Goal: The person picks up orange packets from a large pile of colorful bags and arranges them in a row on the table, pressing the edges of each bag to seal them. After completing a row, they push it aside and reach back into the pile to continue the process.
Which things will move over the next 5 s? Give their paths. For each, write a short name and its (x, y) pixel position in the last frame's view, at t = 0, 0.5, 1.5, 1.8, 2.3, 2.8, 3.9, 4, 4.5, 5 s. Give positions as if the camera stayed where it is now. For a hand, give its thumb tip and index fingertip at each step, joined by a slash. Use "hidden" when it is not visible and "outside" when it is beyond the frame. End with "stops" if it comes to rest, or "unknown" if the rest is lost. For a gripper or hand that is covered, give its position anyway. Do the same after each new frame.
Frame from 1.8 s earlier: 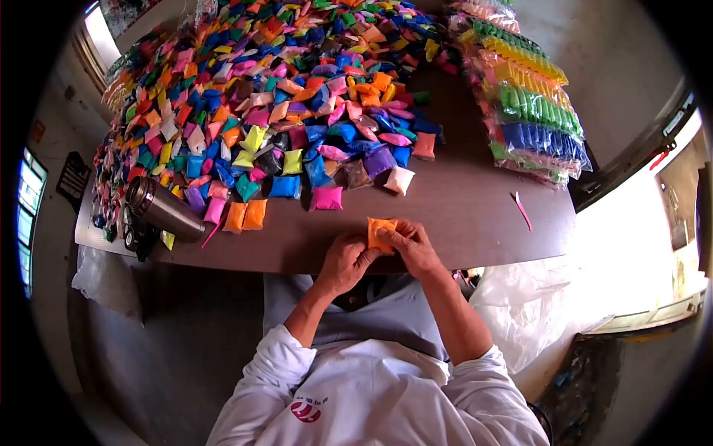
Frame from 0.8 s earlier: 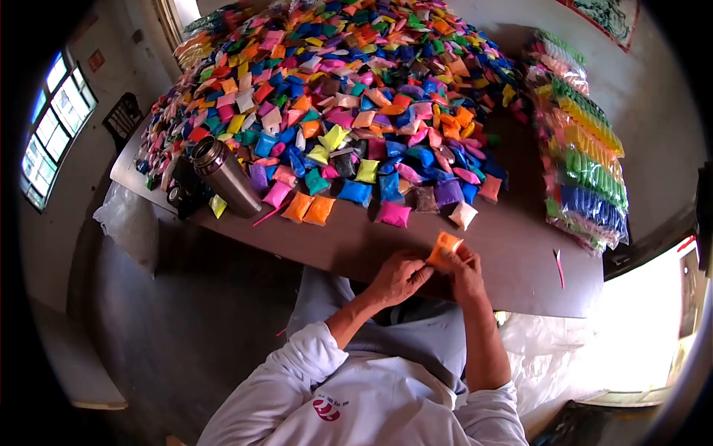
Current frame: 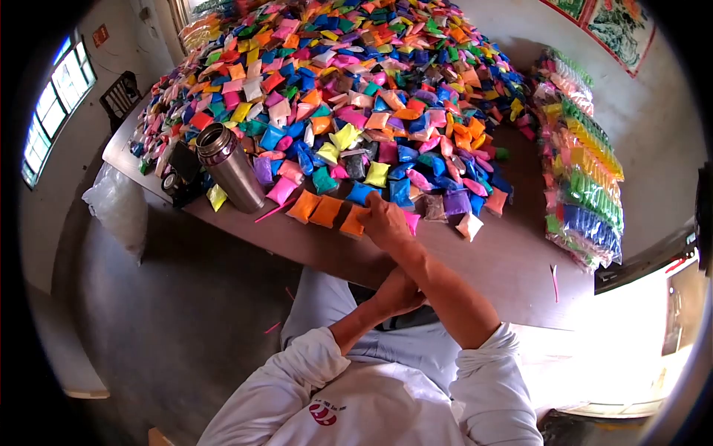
orange packet: (462, 142) (462, 142) (462, 142) (463, 138) (448, 265) (451, 274) (449, 271) (450, 270) stops
left hand: (433, 292)/(437, 272) (432, 293)/(434, 274) (436, 289)/(429, 287) (435, 289)/(429, 286) (444, 284)/(433, 282) (446, 285)/(433, 282) (437, 278)/(430, 274) stops
right hand: (361, 213)/(367, 202) (350, 218)/(350, 207) (461, 142)/(469, 141) (471, 139)/(476, 140) (464, 254)/(452, 255) (455, 274)/(445, 271) (457, 264)/(446, 266) (461, 262)/(448, 266) (462, 263)/(448, 268) (457, 266)/(446, 263)

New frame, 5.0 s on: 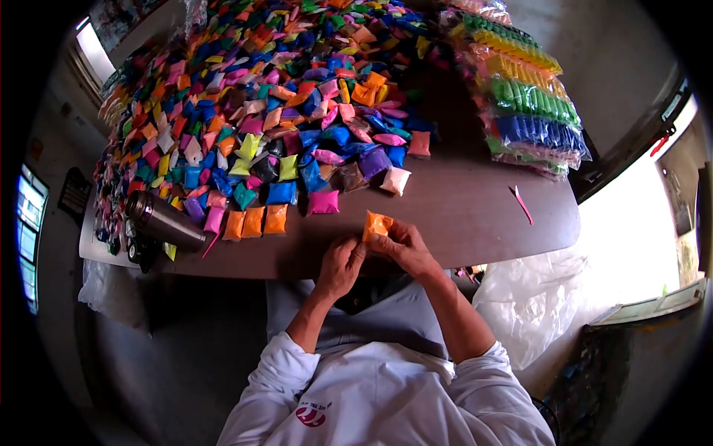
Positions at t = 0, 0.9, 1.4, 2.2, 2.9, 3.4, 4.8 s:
orange packet: (377, 230) (379, 231) (380, 233) (376, 231) (378, 234) (376, 231) (304, 216)
magenta packet: (323, 202) (323, 202) (323, 202) (323, 202) (323, 202) (323, 202) (317, 183)
left hand: (365, 244)/(360, 248) (368, 246)/(365, 244) (370, 247)/(363, 250) (368, 245)/(362, 252) (368, 247)/(363, 251) (365, 247)/(361, 249) (369, 258)/(368, 252)
right hand: (378, 229)/(371, 230) (375, 223)/(370, 224) (377, 218)/(373, 219) (377, 224)/(366, 224) (383, 226)/(372, 223) (374, 226)/(367, 220) (306, 211)/(307, 197)

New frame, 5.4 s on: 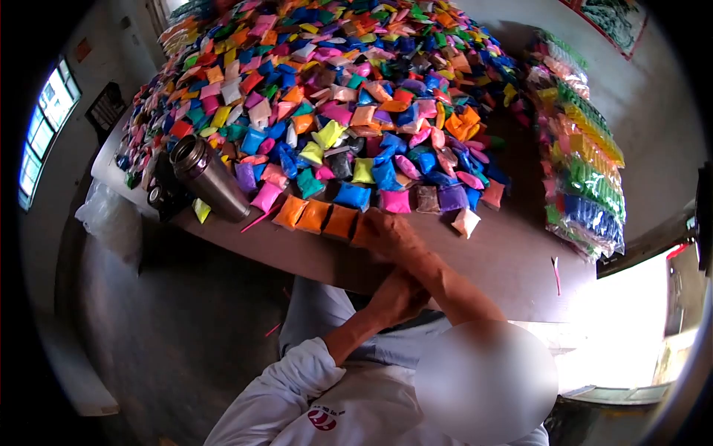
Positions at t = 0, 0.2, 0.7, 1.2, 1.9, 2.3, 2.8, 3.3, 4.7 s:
orange packet: (457, 127) (457, 127) (457, 127) (456, 130) (442, 271) (443, 274) (443, 271) (443, 274) (403, 235)
right hand: (362, 234)/(364, 221) (364, 232)/(368, 221) (465, 129)/(468, 126) (465, 134)/(470, 129) (444, 285)/(437, 269) (441, 274)/(433, 266) (447, 275)/(436, 269) (444, 275)/(434, 273) (405, 234)/(410, 217)

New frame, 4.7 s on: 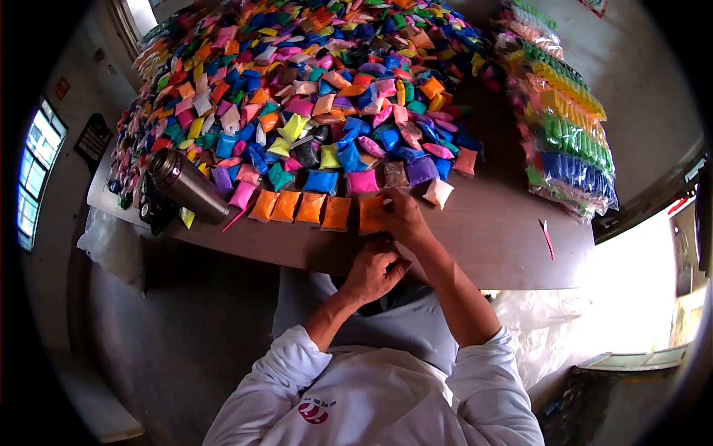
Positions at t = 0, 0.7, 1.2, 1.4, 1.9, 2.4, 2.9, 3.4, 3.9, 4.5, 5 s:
orange packet: (432, 88) (432, 88) (432, 88) (432, 88) (432, 88) (427, 87) (434, 89) (437, 84) (419, 251) stops
right hand: (373, 211)/(378, 194) (369, 216)/(368, 199) (365, 216)/(363, 196) (363, 217)/(363, 199) (440, 119)/(441, 117) (430, 90)/(432, 79) (442, 101)/(445, 80) (443, 86)/(444, 78) (432, 238)/(421, 235) (423, 248)/(413, 243) (416, 247)/(409, 245)

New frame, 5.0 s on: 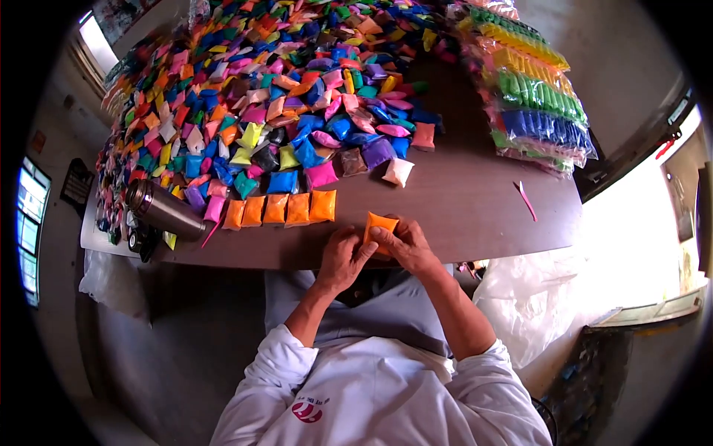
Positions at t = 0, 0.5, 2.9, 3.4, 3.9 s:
orange packet: (380, 231) (378, 229) (351, 201) stops

